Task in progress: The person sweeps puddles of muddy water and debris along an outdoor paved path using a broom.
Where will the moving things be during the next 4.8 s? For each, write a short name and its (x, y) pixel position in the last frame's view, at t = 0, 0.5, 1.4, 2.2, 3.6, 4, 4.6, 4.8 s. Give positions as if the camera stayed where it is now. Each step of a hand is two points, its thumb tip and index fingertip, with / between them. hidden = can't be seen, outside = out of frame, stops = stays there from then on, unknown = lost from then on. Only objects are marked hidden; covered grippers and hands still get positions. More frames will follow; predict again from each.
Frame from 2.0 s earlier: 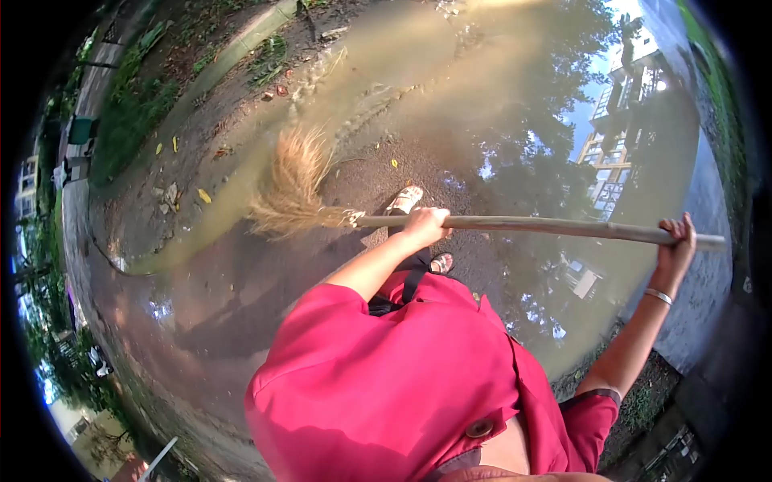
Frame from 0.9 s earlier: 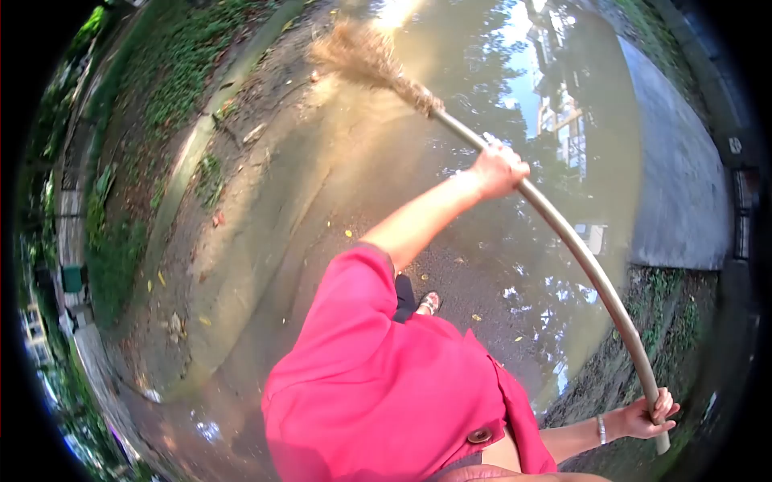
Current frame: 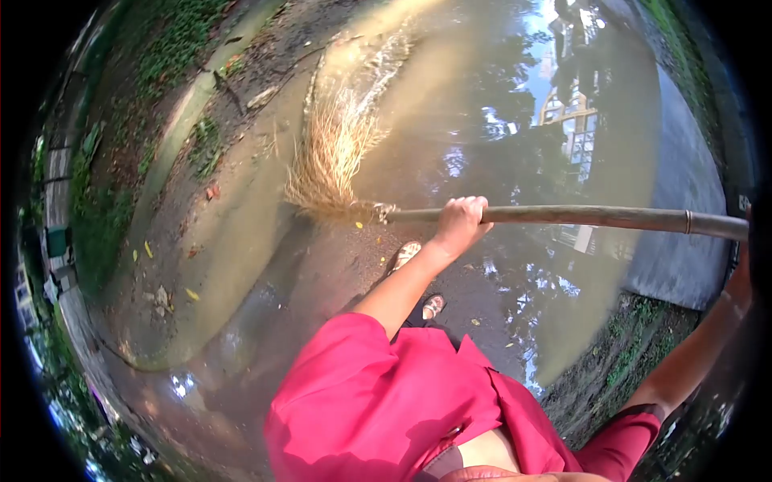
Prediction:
long bamboo-handled straw broom: (495, 214) (383, 306) (569, 285) (518, 166) (372, 290) (543, 195) (513, 184) (486, 229)
left hand: (488, 221)/(482, 213) (363, 319)/(360, 314) (540, 256)/(547, 255) (512, 169)/(507, 166) (408, 308)/(404, 304) (586, 232)/(582, 229) (506, 186)/(500, 177) (485, 235)/(478, 226)

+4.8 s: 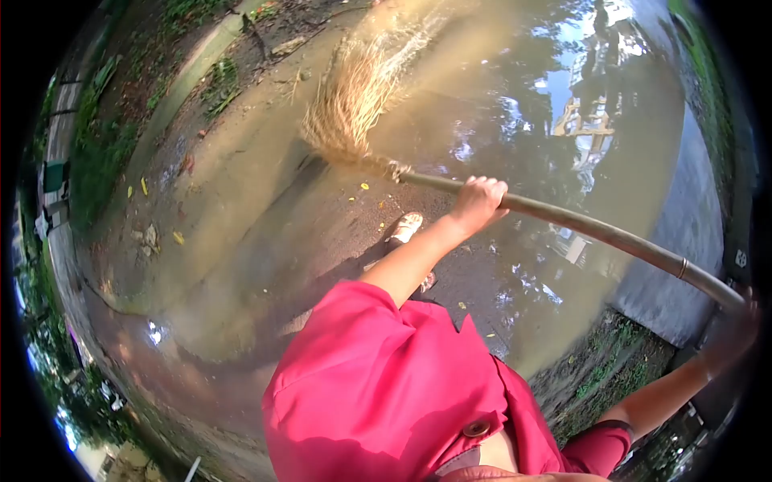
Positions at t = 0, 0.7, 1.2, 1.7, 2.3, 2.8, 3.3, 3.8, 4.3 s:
long bamboo-handled straw broom: (509, 201) (338, 274) (431, 278) (643, 185) (541, 160) (395, 256) (355, 251) (568, 252) (604, 177)
left hand: (504, 209)/(499, 198) (316, 285)/(312, 279) (431, 286)/(426, 278) (610, 159)/(611, 154) (529, 167)/(526, 156) (380, 264)/(374, 257) (311, 268)/(308, 262) (551, 234)/(552, 232) (532, 119)/(536, 110)

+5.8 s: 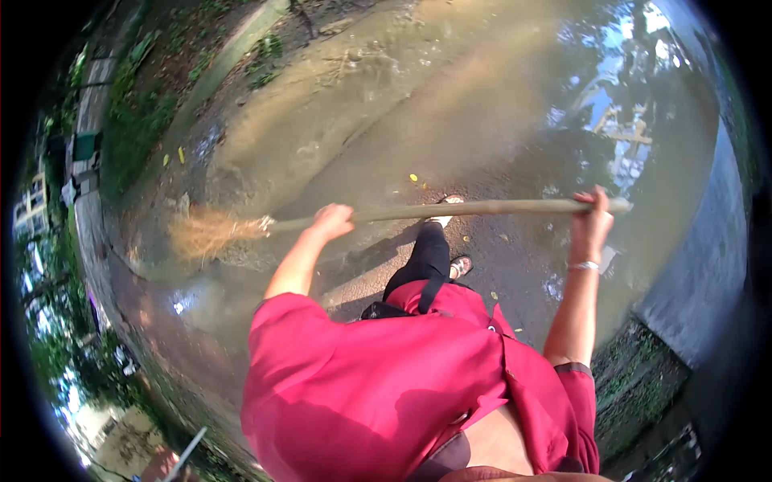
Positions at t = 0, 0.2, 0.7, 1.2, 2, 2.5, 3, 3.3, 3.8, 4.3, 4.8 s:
long bamboo-handled straw broom: (380, 213) (422, 200) (642, 149) (568, 175) (349, 225) (396, 224) (615, 220) (593, 134) (477, 205) (330, 245) (359, 229)
left hand: (349, 227)/(348, 221) (455, 227)/(452, 222) (632, 144)/(631, 140) (561, 183)/(558, 169) (335, 236)/(334, 230) (459, 256)/(458, 251) (623, 180)/(624, 177) (589, 138)/(584, 127) (498, 220)/(491, 208) (321, 255)/(320, 248) (379, 234)/(375, 229)
right hand: (603, 192)/(598, 196) (689, 297)/(693, 288) (680, 464)/(669, 467) unknown

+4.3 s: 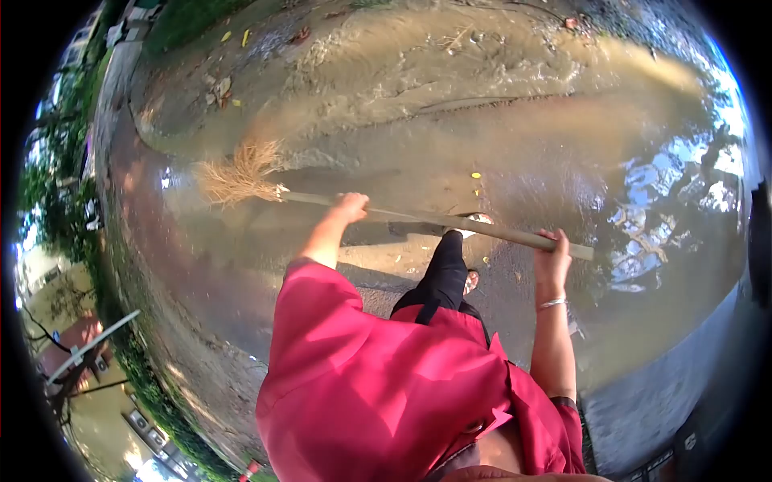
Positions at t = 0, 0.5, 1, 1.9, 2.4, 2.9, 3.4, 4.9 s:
long bamboo-handled straw broom: (386, 212) (442, 219) (664, 322) (567, 275) (400, 220) (438, 203) (663, 336) (408, 218)
left hand: (361, 214)/(363, 205) (459, 236)/(458, 228) (659, 374)/(659, 368) (560, 285)/(561, 274) (376, 219)/(375, 213) (472, 241)/(471, 236) (658, 403)/(660, 396) (370, 215)/(371, 208)
right hand: (557, 233)/(554, 235) (671, 320)/(667, 315) unknown

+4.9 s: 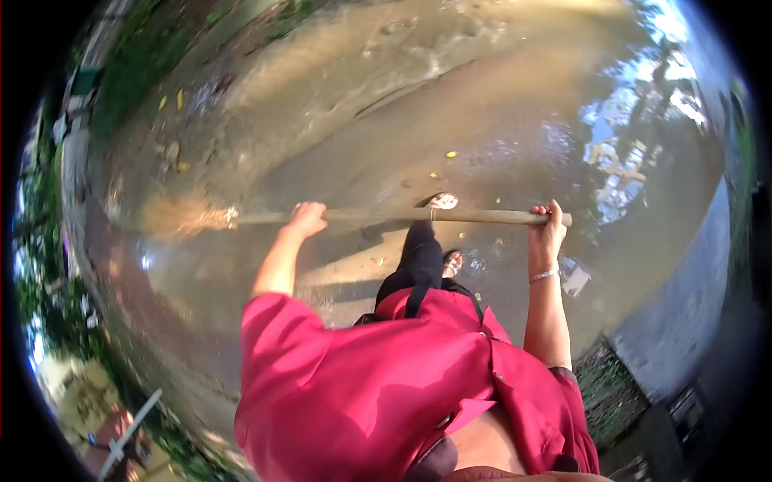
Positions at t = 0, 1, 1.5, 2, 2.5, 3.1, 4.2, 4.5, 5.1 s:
long bamboo-handled straw broom: (356, 214) (693, 218) (617, 199) (455, 220) (385, 208) (682, 230) (419, 224) (400, 217) (655, 260)
left hand: (326, 224)/(326, 218) (643, 154)/(647, 149) (592, 203)/(594, 192) (415, 230)/(411, 221) (357, 216)/(352, 210) (670, 226)/(670, 216) (393, 232)/(390, 225) (370, 225)/(368, 217) (647, 252)/(651, 250)
right hand: (559, 204)/(557, 209) (700, 411)/(698, 412) unknown

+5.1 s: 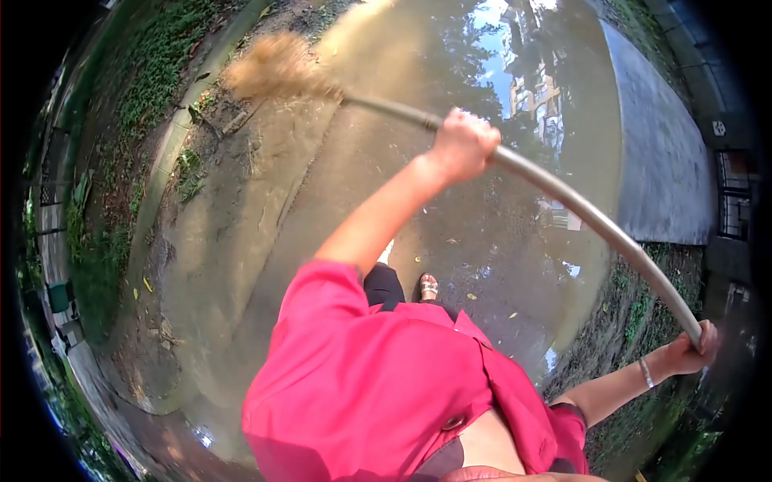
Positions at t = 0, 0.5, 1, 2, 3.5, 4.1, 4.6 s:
long bamboo-handled straw broom: (489, 149) (432, 129) (353, 245) (119, 306) (241, 476) outside outside
left hand: (484, 150)/(483, 146) (440, 140)/(431, 132) (359, 253)/(351, 249) (182, 426)/(164, 426) outside outside outside
right hand: (716, 339)/(712, 344) (724, 177)/(723, 192) (577, 81)/(590, 95) (666, 85)/(649, 62) (235, 421)/(230, 420) (191, 473)/(192, 471) outside

